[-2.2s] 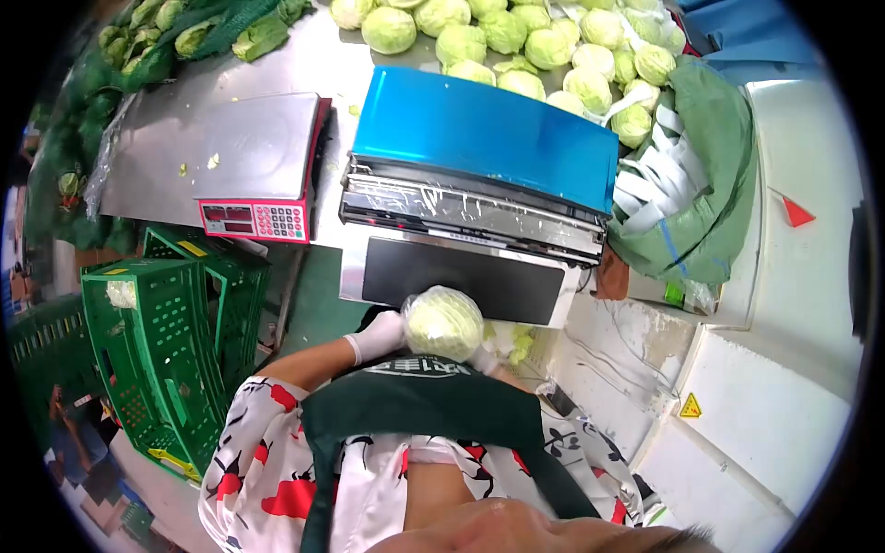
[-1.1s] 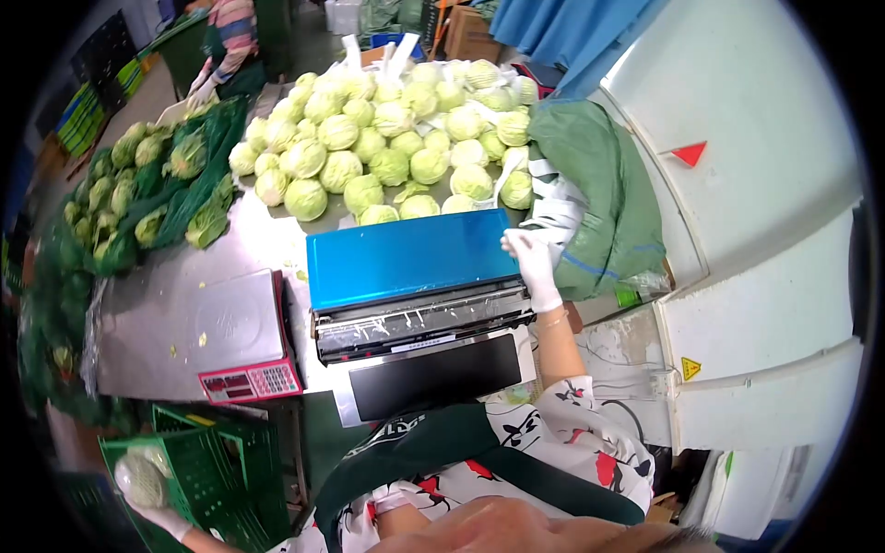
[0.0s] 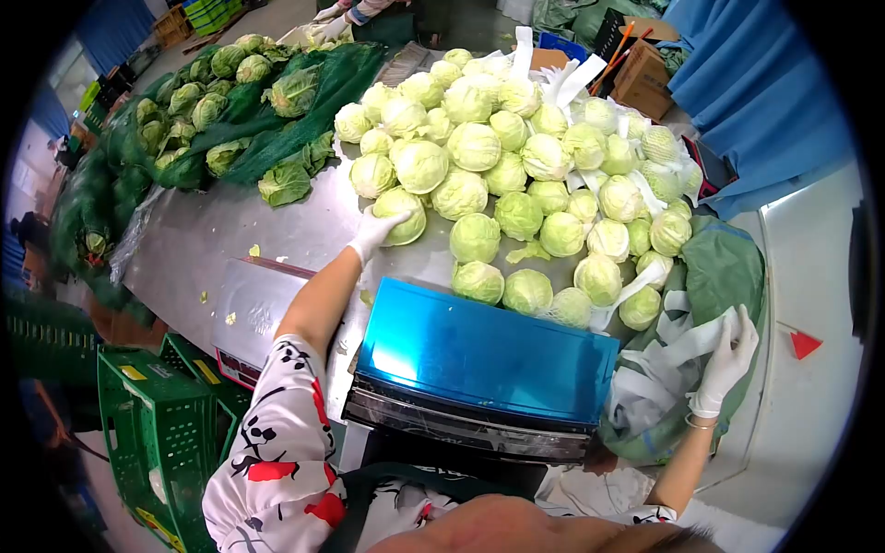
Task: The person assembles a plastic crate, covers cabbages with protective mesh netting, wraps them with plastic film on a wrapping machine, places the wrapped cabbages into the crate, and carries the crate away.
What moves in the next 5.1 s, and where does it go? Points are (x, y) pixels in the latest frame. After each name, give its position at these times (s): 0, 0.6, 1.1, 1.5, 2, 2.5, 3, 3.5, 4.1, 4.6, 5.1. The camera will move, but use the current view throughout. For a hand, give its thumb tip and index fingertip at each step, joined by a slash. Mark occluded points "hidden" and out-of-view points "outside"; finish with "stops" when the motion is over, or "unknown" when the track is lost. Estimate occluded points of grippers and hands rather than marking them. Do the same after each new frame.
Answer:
pale green cabbage: (398, 216) (253, 313) (247, 320) (247, 320) (247, 320) (244, 368) (297, 430) (503, 447) (500, 523) (500, 523) (553, 395)
white foam mesh sleeve: (691, 343) (448, 551) outside outside (175, 416) (175, 390) (218, 491) (502, 507) (499, 539) (499, 539) (555, 398)
left hand: (410, 216)/(387, 204) (264, 328)/(222, 299) (302, 451)/(307, 434) (307, 473)/(326, 475) (210, 369)/(214, 355) (225, 339)/(242, 324) (308, 374)/(341, 367) (483, 341)/(491, 307) (386, 415)/(372, 384) (385, 536)/(414, 495) (534, 414)/(546, 343)
right hand: (730, 323)/(743, 307) (576, 342)/(561, 342) (333, 407)/(329, 402) (322, 428)/(303, 422) (282, 314)/(298, 316) (256, 323)/(273, 317) (403, 371)/(400, 369) (535, 395)/(542, 370) (543, 443)/(565, 436) outside/(595, 549) (544, 422)/(585, 364)

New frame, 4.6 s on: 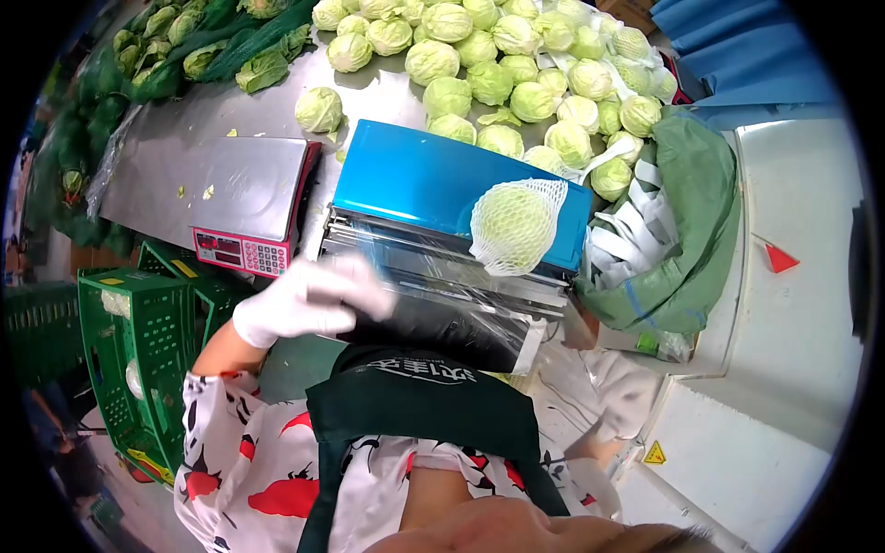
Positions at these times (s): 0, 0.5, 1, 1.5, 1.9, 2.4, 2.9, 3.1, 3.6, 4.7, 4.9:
pale green cabbage: (513, 228) (530, 203) (419, 363) (401, 342) (408, 363) (395, 376) (184, 348) (105, 361) (134, 362) (144, 375) (144, 375)
white foam mesh sleeve: (517, 224) (531, 200) (420, 357) (400, 340) (407, 361) (392, 378) (183, 351) (104, 362) (134, 362) (144, 375) (144, 375)
left hand: (361, 325)/(393, 271) (513, 229)/(519, 168) (404, 344)/(419, 332) (359, 356)/(369, 336) (374, 367)/(375, 366) (355, 310)/(347, 264) (150, 337)/(158, 319) (90, 370)/(86, 349) (119, 352)/(116, 355) (172, 203)/(149, 184) (297, 123)/(269, 94)
right hand: (600, 392)/(599, 373) (524, 241)/(559, 192) (453, 352)/(441, 341) (453, 359)/(447, 353) (452, 374)/(452, 383) (396, 317)/(388, 301) (471, 183)/(446, 70) (210, 318)/(199, 285) (170, 315)/(167, 284) (764, 434)/(790, 404) (658, 182)/(657, 169)

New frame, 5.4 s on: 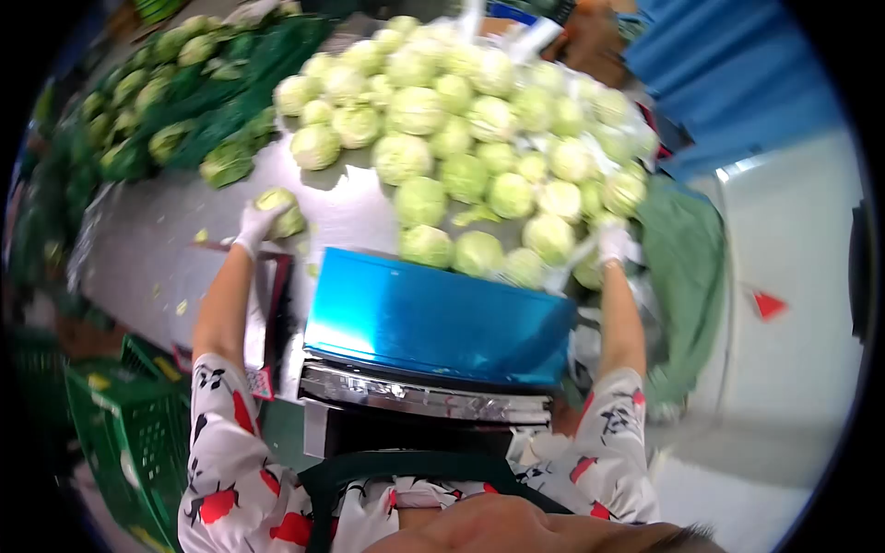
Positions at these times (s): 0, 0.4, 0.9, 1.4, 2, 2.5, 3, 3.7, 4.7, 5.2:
pale green cabbage: (278, 213) (217, 272) (207, 312) (207, 312) (207, 312) (218, 305) (252, 382) (458, 356) (466, 356) (455, 406)
white foam mesh sleeve: (581, 254) (571, 259) (543, 365) (231, 383) (237, 396) (218, 297) (254, 375) (462, 347) (471, 346) (459, 405)
left hand: (287, 202)/(273, 197) (230, 281)/(197, 247) (236, 363)/(208, 335) (217, 444)/(229, 428) (179, 419)/(195, 400) (189, 310)/(204, 305) (228, 349)/(252, 339) (369, 336)/(355, 298) (434, 386)/(446, 294) (442, 432)/(445, 387)
right hand: (601, 229)/(608, 232) (611, 211)/(616, 214) (531, 246)/(517, 233) (261, 394)/(255, 381) (269, 353)/(259, 353) (213, 263)/(231, 276) (295, 308)/(298, 298) (495, 374)/(522, 349) (488, 399)/(533, 329) (474, 424)/(473, 390)

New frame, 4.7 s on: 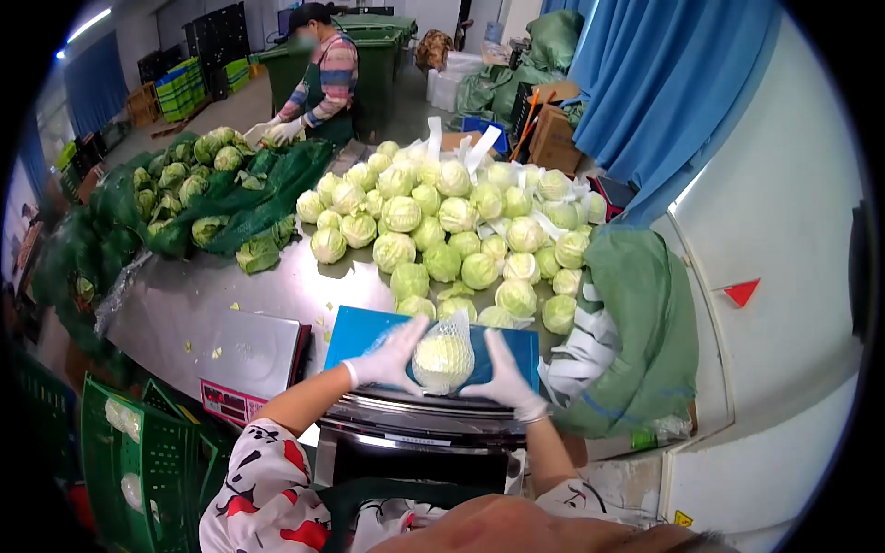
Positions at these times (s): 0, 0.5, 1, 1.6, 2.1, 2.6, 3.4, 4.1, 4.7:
pale green cabbage: (442, 359) (437, 395) (407, 478) (405, 486) (399, 496) (334, 498) (120, 437) hidden hidden
pale green cabbage: (409, 282) (409, 282) (409, 282) (409, 282) (409, 282) (409, 282) (409, 282) (411, 280) (344, 254)
white foam mesh sleeve: (445, 351) (440, 393) (409, 475) (405, 485) (399, 496) (334, 498) (120, 437) hidden hidden
white foam mesh sleeve: hidden hidden hidden hidden hidden hidden hidden (587, 319) (599, 281)
left hand: (422, 387)/(422, 313) (425, 404)/(429, 384) (393, 460)/(406, 477) (352, 475)/(364, 463) (377, 507)/(383, 499) (295, 473)/(333, 467) (99, 413)/(93, 415) (416, 272)/(394, 271) (338, 252)/(340, 246)
right hand: (464, 391)/(489, 335) (452, 404)/(452, 389) (424, 461)/(405, 467) (461, 482)/(455, 493) (422, 508)/(420, 508) (341, 468)/(337, 448) (509, 353)/(507, 345) (583, 331)/(583, 326) (634, 284)/(640, 275)

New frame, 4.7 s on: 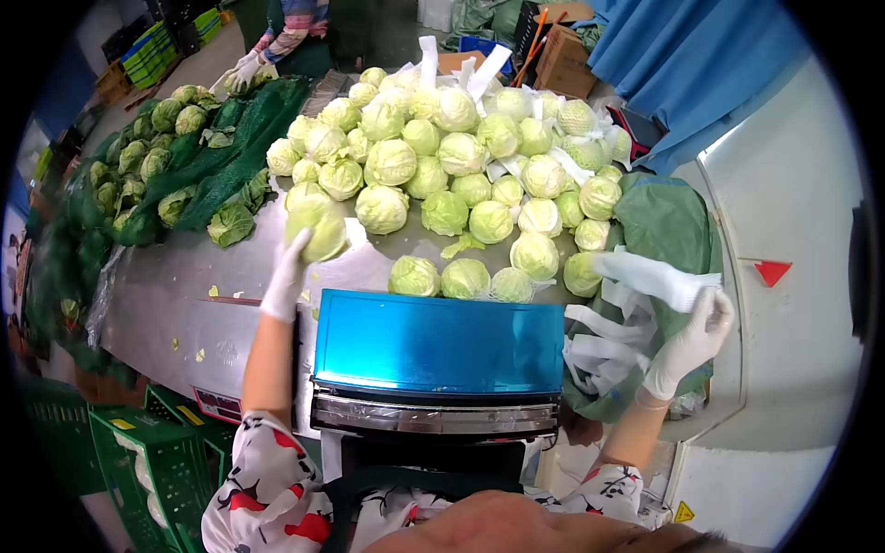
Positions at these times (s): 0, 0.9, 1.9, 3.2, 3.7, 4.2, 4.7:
pale green cabbage: (317, 231) (220, 360) (220, 360) (384, 379) (453, 377) stops
white foam mesh sleeve: (655, 279) (358, 504) (251, 443) (382, 372) (451, 370) stops
left hand: (308, 231)/(312, 218) (289, 453)/(294, 440) (231, 451)/(237, 429) (348, 355)/(374, 339) (362, 372)/(351, 342) (368, 416)/(368, 399) (366, 441)/(355, 369)
right hand: (699, 293)/(707, 282) (284, 444)/(283, 432) (261, 406)/(263, 403) (413, 363)/(423, 331) (476, 380)/(496, 356) (501, 416)/(510, 404) (544, 462)/(561, 414)

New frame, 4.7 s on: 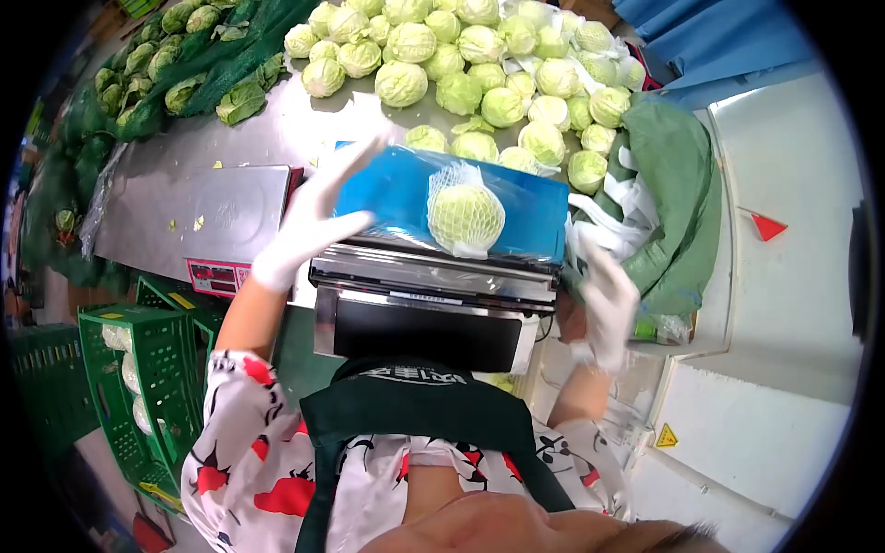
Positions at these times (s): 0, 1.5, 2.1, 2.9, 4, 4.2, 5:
pale green cabbage: (465, 217) (409, 346) (409, 377) (375, 401) hidden hidden hidden
white foam mesh sleeve: (463, 210) (415, 342) (413, 374) (384, 399) hidden hidden hidden
white foam mesh sleeve: hidden hidden hidden hidden (651, 294) outside hidden
left hand: (380, 237)/(379, 162) (372, 366)/(380, 342) (390, 381)/(391, 384) (357, 414)/(382, 361) (42, 354)/(27, 339) unknown
right hand: (558, 290)/(574, 243) (452, 360)/(445, 355) (429, 374)/(423, 377) (431, 286)/(433, 276) (741, 250)/(741, 221) (720, 507)/(743, 472) outside

